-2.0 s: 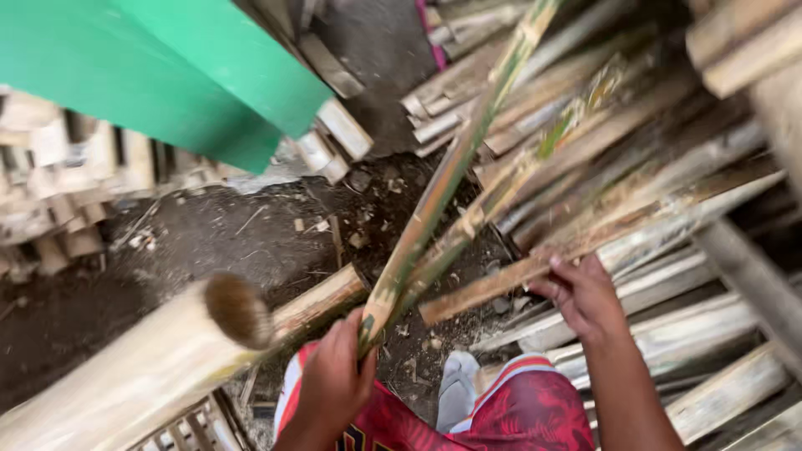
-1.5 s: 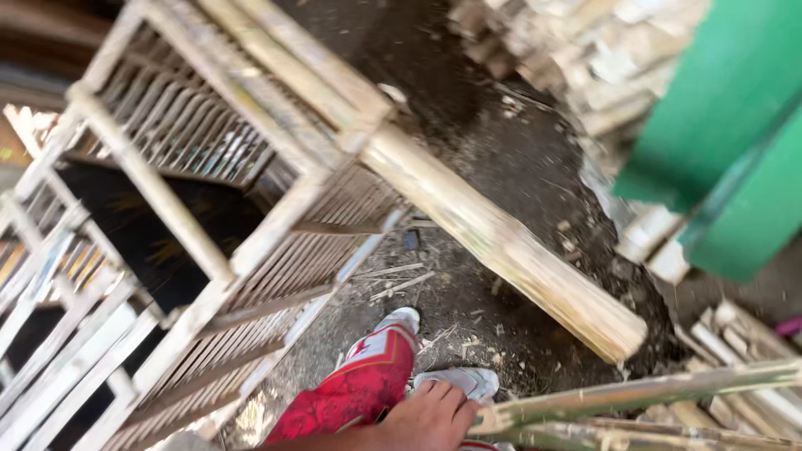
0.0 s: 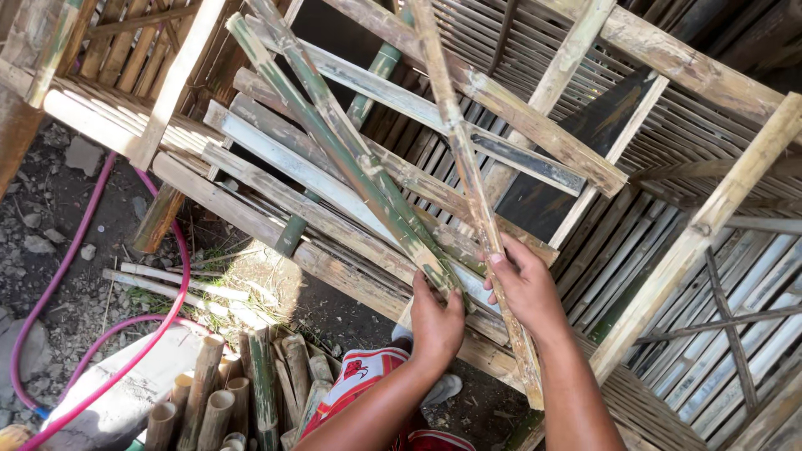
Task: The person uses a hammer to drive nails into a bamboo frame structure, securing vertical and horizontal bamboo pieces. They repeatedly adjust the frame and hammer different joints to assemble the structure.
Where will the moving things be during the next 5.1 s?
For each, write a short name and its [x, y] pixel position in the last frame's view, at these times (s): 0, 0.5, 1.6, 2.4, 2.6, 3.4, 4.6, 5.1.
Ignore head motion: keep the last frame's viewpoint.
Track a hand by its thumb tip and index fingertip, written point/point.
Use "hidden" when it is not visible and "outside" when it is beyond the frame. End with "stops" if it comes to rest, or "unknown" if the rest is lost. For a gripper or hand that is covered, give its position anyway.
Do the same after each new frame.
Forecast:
brown bamboo slat: [474, 188] [408, 193] [352, 148] [352, 148] [352, 148] [352, 148] [552, 235] [734, 430]
green bamboo slat: [341, 157] [342, 161] [329, 174] [304, 167] stops
mottled green bamboo slat: [351, 138] [346, 165] stops
pale blue-grey bamboo slat: [414, 106] [414, 106] [464, 24] stops
wide brown bamboo slat: [476, 85] [476, 85] [495, 4] [502, 30] stops
left hand: [456, 289]/[422, 266] [393, 244]/[384, 223] [387, 159]/[386, 121] [412, 66]/[396, 21] [409, 54]/[400, 22] [403, 55]/outside [570, 304]/[565, 303] outside/[763, 450]
right hand: [490, 255]/[487, 230] [441, 215]/[438, 190] [495, 49]/outside [398, 103]/[403, 100] [394, 104]/[399, 103] [410, 136]/[413, 142] outside outside

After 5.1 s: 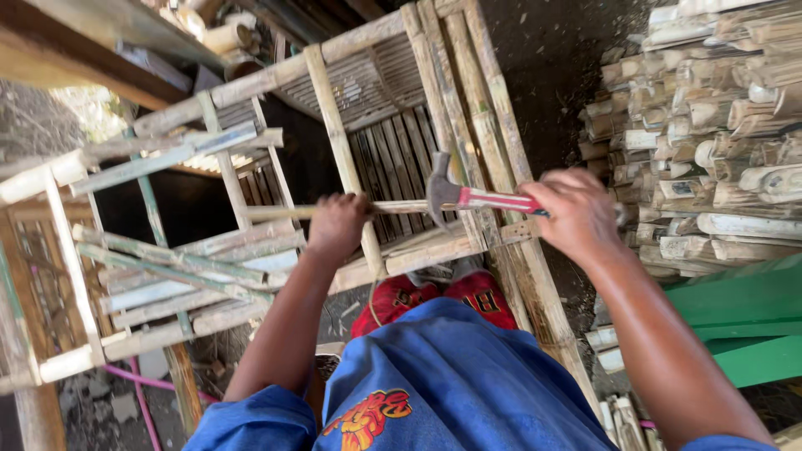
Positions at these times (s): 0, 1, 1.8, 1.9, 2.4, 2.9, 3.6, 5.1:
brown bamboo slat: [382, 208] [480, 144] [477, 138] [476, 136] [478, 126] [481, 131] [481, 131] [490, 138]
red-handled claw hammer: [489, 200] [615, 256] [618, 262] [619, 259] [614, 257] [605, 227] [546, 157] [508, 55]
left hand: [372, 217]/[363, 209] [493, 165]/[492, 162] [490, 152]/[482, 150] [490, 150]/[482, 147] [496, 141]/[484, 142] [435, 295]/[436, 288] [414, 248]/[409, 245] [451, 0]/outside
right hand: [528, 202]/[516, 188] [606, 279]/[609, 270] [611, 284]/[614, 277] [611, 283]/[614, 276] [607, 283]/[612, 277] [597, 265]/[604, 255] [546, 188]/[547, 206] [505, 86]/[503, 111]

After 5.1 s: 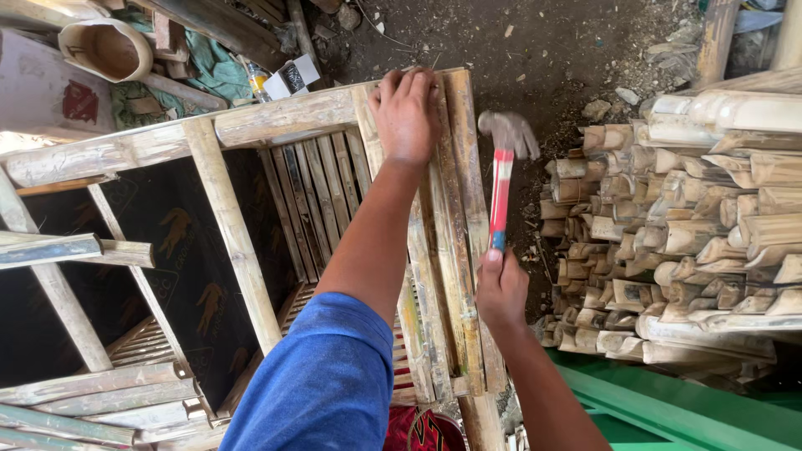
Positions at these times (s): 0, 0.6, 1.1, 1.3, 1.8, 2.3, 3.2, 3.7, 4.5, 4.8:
brown bamboo slat: [454, 232] [453, 232] [459, 239] [456, 237] [456, 249] [461, 283] stops
red-handled claw hammer: [501, 194] [507, 196] [493, 160] [468, 155] [502, 169] [526, 389] [492, 442] [497, 435] [502, 445] outside
left hand: [434, 87]/[428, 74] [452, 130]/[413, 54] [451, 135]/[416, 54] [451, 133]/[418, 56] [439, 143]/[420, 64] outside outside [484, 391]/[492, 393] [476, 386]/[476, 370] [477, 354]/[467, 349]
right hand: [492, 250]/[482, 266] [500, 250]/[493, 264] [481, 210]/[471, 224] [475, 204]/[473, 213] [501, 222]/[498, 233] [524, 444]/[514, 449] outside outside outside outside

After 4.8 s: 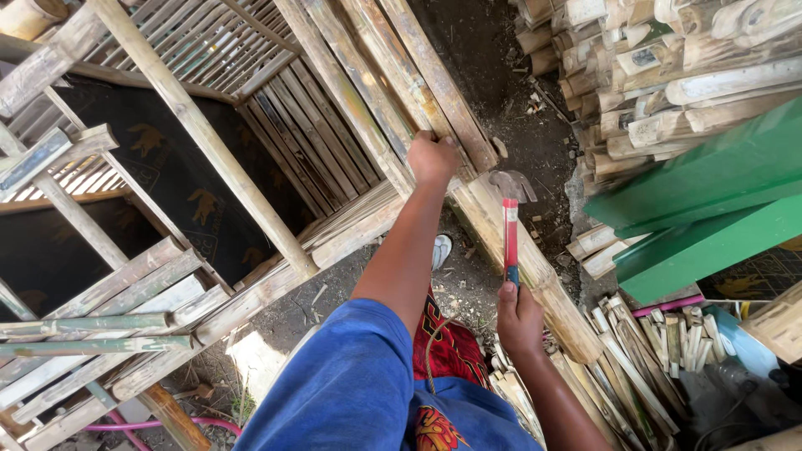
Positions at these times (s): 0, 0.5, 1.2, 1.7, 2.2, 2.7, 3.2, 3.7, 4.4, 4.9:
green bamboo slat: [81, 347] [81, 347] [81, 347] [81, 347] [81, 347] [71, 335] [29, 349] [246, 80] [349, 40] [349, 14]
red-handled claw hammer: [510, 234] [503, 234] [514, 228] [492, 208] [305, 238] [272, 254] [327, 237] [485, 193] [552, 189] [545, 197]
left hand: [450, 138]/[442, 144] [445, 140]/[439, 143] [429, 157]/[429, 155] [297, 190]/[302, 187] [135, 296]/[141, 296] [175, 327]/[180, 330] [148, 317]/[151, 323] [356, 173]/[357, 174] [434, 145]/[415, 144] [441, 143]/[426, 143]
right hand: [507, 283]/[503, 299] [500, 270]/[496, 277] [508, 263]/[503, 268] [491, 246]/[497, 253] [334, 276]/[363, 273] [297, 291]/[331, 282] [360, 271]/[390, 268] [508, 241]/[521, 247] [573, 241]/[577, 253] [570, 246]/[579, 257]

